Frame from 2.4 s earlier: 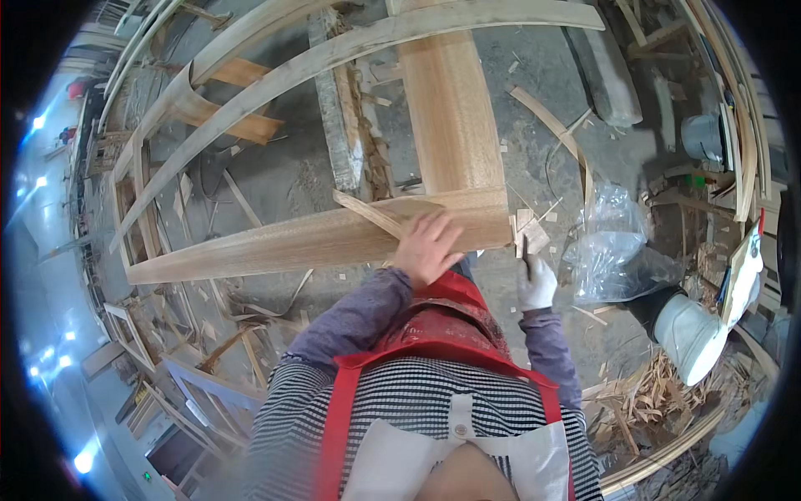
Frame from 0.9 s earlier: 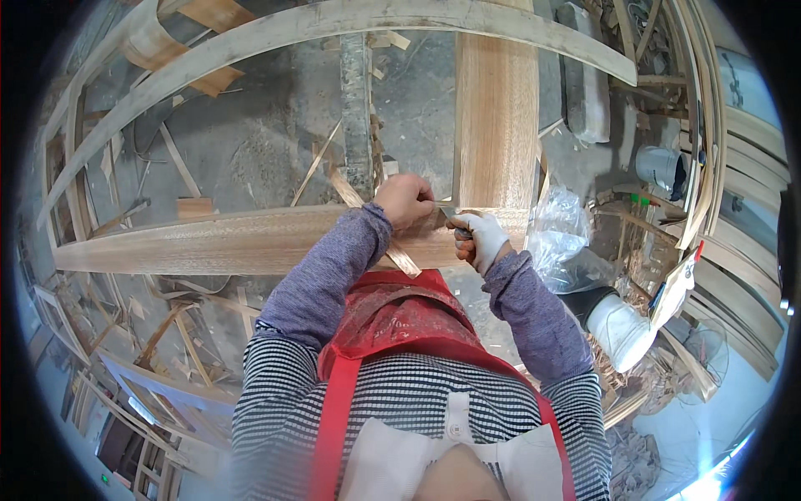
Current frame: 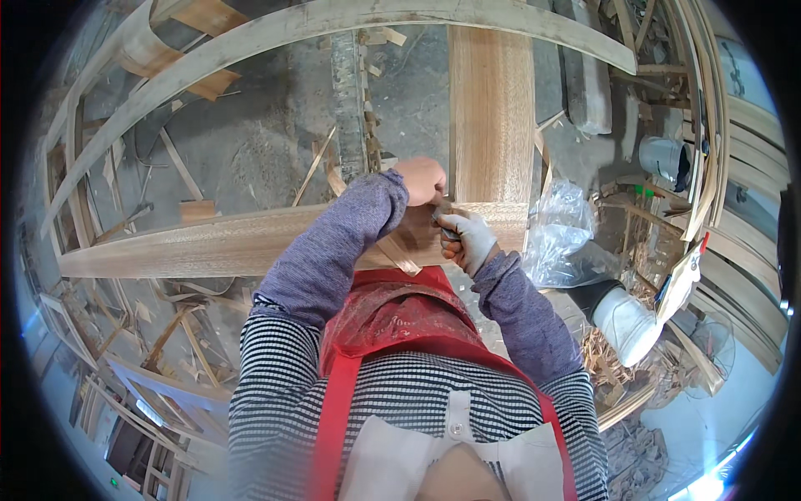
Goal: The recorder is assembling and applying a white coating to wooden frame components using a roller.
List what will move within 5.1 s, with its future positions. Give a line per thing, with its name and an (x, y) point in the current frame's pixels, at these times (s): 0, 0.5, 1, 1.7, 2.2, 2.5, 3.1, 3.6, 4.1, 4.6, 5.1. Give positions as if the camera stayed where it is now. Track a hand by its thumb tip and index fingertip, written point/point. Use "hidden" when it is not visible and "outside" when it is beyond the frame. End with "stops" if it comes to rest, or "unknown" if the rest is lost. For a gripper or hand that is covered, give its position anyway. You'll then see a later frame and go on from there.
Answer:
small metal-bladed knife: (443, 213) (471, 256) (493, 253) (499, 254) (526, 249) (552, 253) (564, 256) (562, 246) (557, 249) (559, 252) (595, 210)
left hand: (436, 198)/(436, 192) (448, 198)/(444, 196) (448, 225)/(448, 218) (433, 202)/(428, 199) (451, 206)/(447, 205) (478, 235)/(477, 229) (499, 236)/(497, 228) (501, 209)/(504, 198) (510, 82)/(514, 82) (517, 162)/(518, 158) (529, 235)/(527, 233)
right hand: (441, 215)/(440, 222) (476, 265)/(471, 269) (498, 260)/(492, 263) (504, 262)/(498, 264) (531, 261)/(524, 262) (556, 262)/(549, 263) (567, 262)/(561, 264) (564, 253)/(558, 254) (557, 257)/(552, 259) (563, 246)/(557, 246) (598, 216)/(593, 218)

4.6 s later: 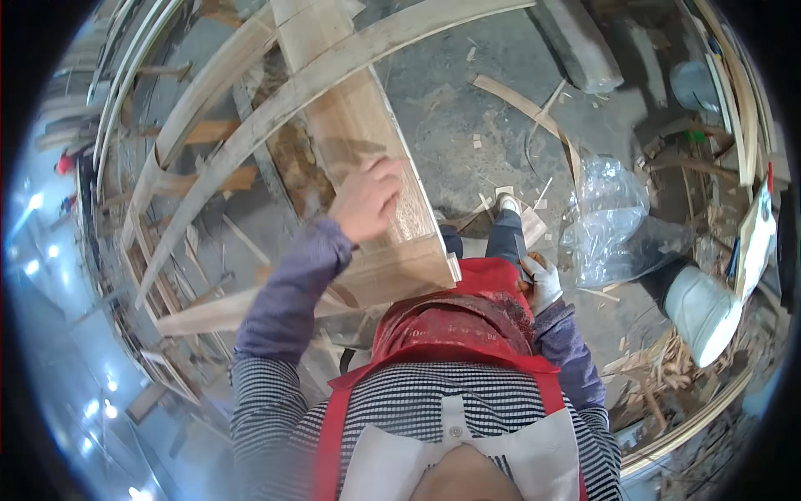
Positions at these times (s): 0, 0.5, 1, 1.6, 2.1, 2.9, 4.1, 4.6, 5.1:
small metal-bladed knife: (523, 267) (564, 201) (534, 198) (482, 169) (471, 177) (451, 192) (455, 195) (458, 187) (459, 189)
left hand: (392, 201)/(392, 197) (459, 261)/(455, 260) (463, 257)/(457, 256) (451, 264)/(444, 257) (451, 227)/(455, 222) (453, 218)/(454, 212) (470, 214)/(465, 214) (475, 218)/(472, 216) (469, 225)/(475, 220)
right hand: (526, 258)/(522, 259) (569, 208)/(566, 212) (539, 202)/(539, 206) (490, 171)/(493, 176) (442, 138)/(443, 137) (467, 205)/(472, 204) (475, 205)/(478, 201) (469, 201)/(472, 198) (468, 202)/(472, 197)

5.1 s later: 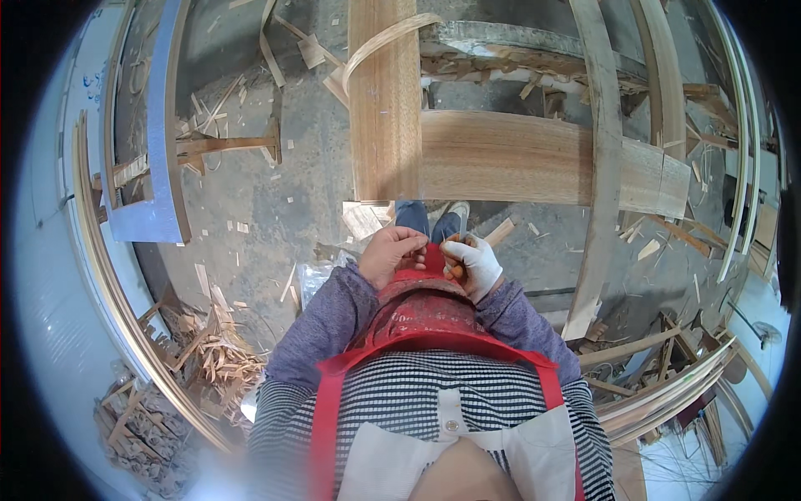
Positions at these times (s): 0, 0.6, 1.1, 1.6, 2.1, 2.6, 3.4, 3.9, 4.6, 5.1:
small metal-bladed knife: (458, 238) (482, 203) (450, 165) (489, 203) (551, 236) (520, 230) (478, 196) (454, 178) (430, 168) (430, 164)
left hand: (423, 238)/(425, 243) (423, 205)/(425, 211) (423, 202)/(422, 209) (425, 216)/(422, 219) (445, 243)/(441, 245) (431, 242)/(429, 243) (400, 221)/(399, 225) (424, 198)/(423, 205) (425, 204)/(423, 212) (423, 199)/(429, 207)
right hand: (445, 244)/(447, 246) (465, 216)/(473, 216) (445, 182)/(459, 173) (482, 215)/(481, 213) (565, 223)/(557, 218) (531, 225)/(519, 228) (455, 254)/(457, 248) (458, 192)/(461, 191) (427, 187)/(444, 175) (427, 186)/(446, 173)

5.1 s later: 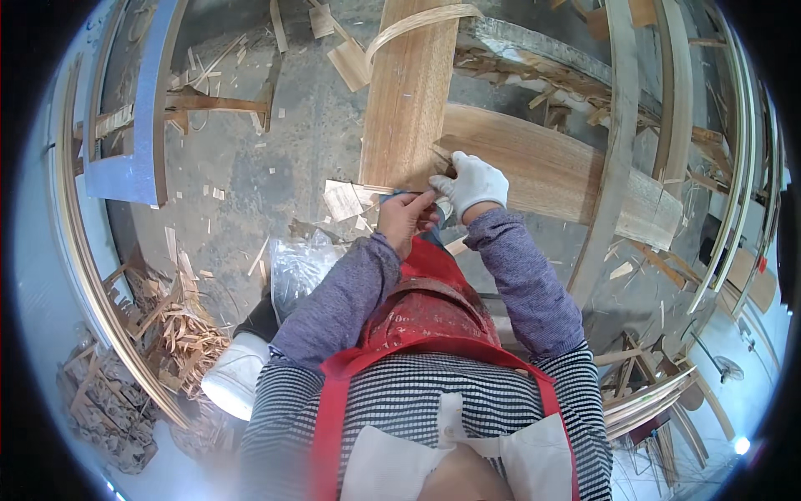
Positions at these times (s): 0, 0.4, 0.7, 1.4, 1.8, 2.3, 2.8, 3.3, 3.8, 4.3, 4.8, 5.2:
small metal-bladed knife: (443, 158) (449, 158) (448, 158) (449, 154) (446, 153) (444, 152) (465, 154) (592, 279) (588, 314) hidden hidden hidden
right hand: (436, 181)/(457, 170) (441, 173)/(461, 169) (439, 180)/(458, 172) (439, 176)/(459, 169) (439, 175)/(459, 168) (437, 175)/(457, 168) (446, 164)/(458, 157) (585, 279)/(575, 280) (586, 306)/(576, 305) (499, 261)/(500, 253) (432, 231)/(426, 214) (432, 231)/(434, 226)

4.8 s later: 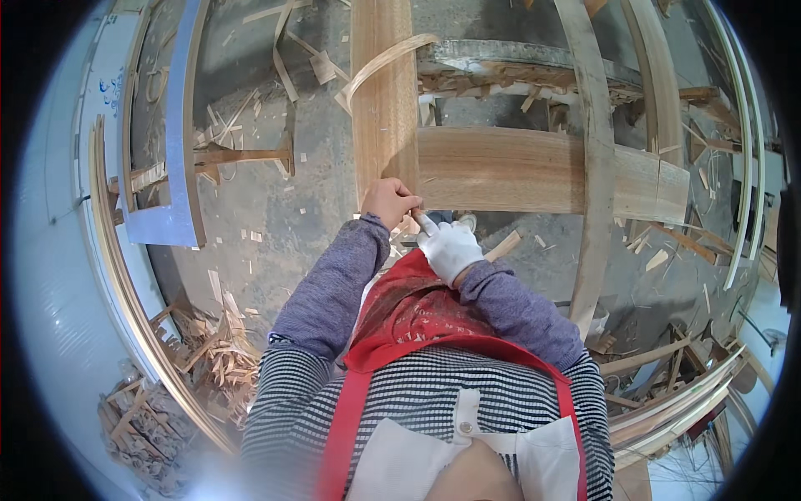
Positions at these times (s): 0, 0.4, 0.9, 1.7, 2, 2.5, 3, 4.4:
small metal-bladed knife: hidden hidden (410, 230) (413, 233) (411, 232) (547, 256) hidden (591, 337)
left hand: (417, 201)/(407, 203) (416, 200)/(407, 202) (416, 201)/(407, 203) (418, 197)/(408, 201) (415, 193)/(408, 199) (400, 195)/(396, 192) (416, 180)/(414, 170) (476, 177)/(474, 166)
right hand: (428, 243)/(423, 229) (429, 243)/(432, 239) (422, 240)/(427, 235) (428, 239)/(428, 230) (428, 239)/(428, 232) (534, 264)/(535, 257) (607, 310)/(604, 310) (588, 341)/(581, 338)

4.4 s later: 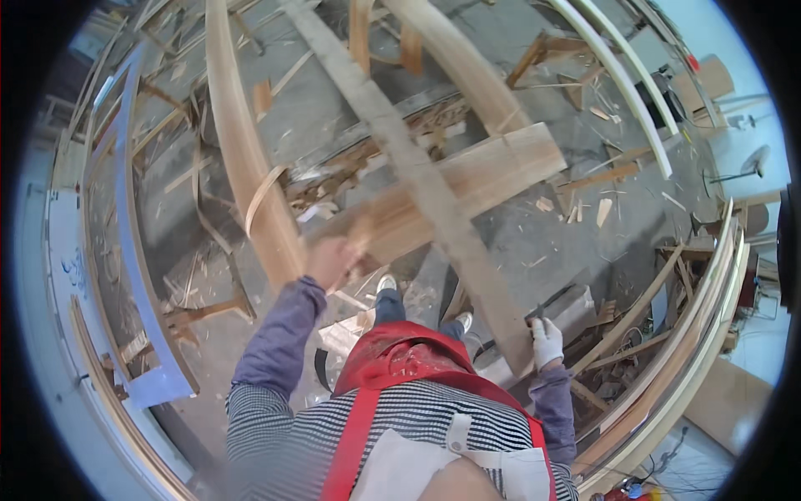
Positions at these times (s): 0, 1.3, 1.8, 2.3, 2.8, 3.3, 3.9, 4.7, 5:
small metal-bladed knife: (539, 316) (576, 306) (562, 158) (592, 155) (579, 170) (570, 167) (571, 163) (522, 127) (517, 122)
long narrow grayish wooden board: (400, 144) (351, 161) (392, 127) stops
rectangular wood veneer offcut: (536, 153) (536, 153) (534, 153) (569, 154) hidden hidden hidden hidden hidden
short narrow veneer strip: hidden hidden hidden hidden hidden (475, 163) (487, 162) (432, 71) (432, 71)
left hand: (352, 252)/(350, 245) (415, 346)/(419, 340) (466, 217)/(455, 213) (503, 167)/(496, 153) (493, 155)/(487, 158) (482, 148)/(473, 153) (490, 139)/(483, 144) (501, 161)/(488, 142) (515, 173)/(503, 153)
right hand: (537, 321)/(533, 323) (574, 309)/(568, 309) (560, 161)/(555, 163) (585, 153)/(585, 155) (574, 160)/(574, 166) (572, 168)/(571, 173) (571, 166)/(571, 171) (528, 127)/(525, 125) (523, 123)/(522, 122)

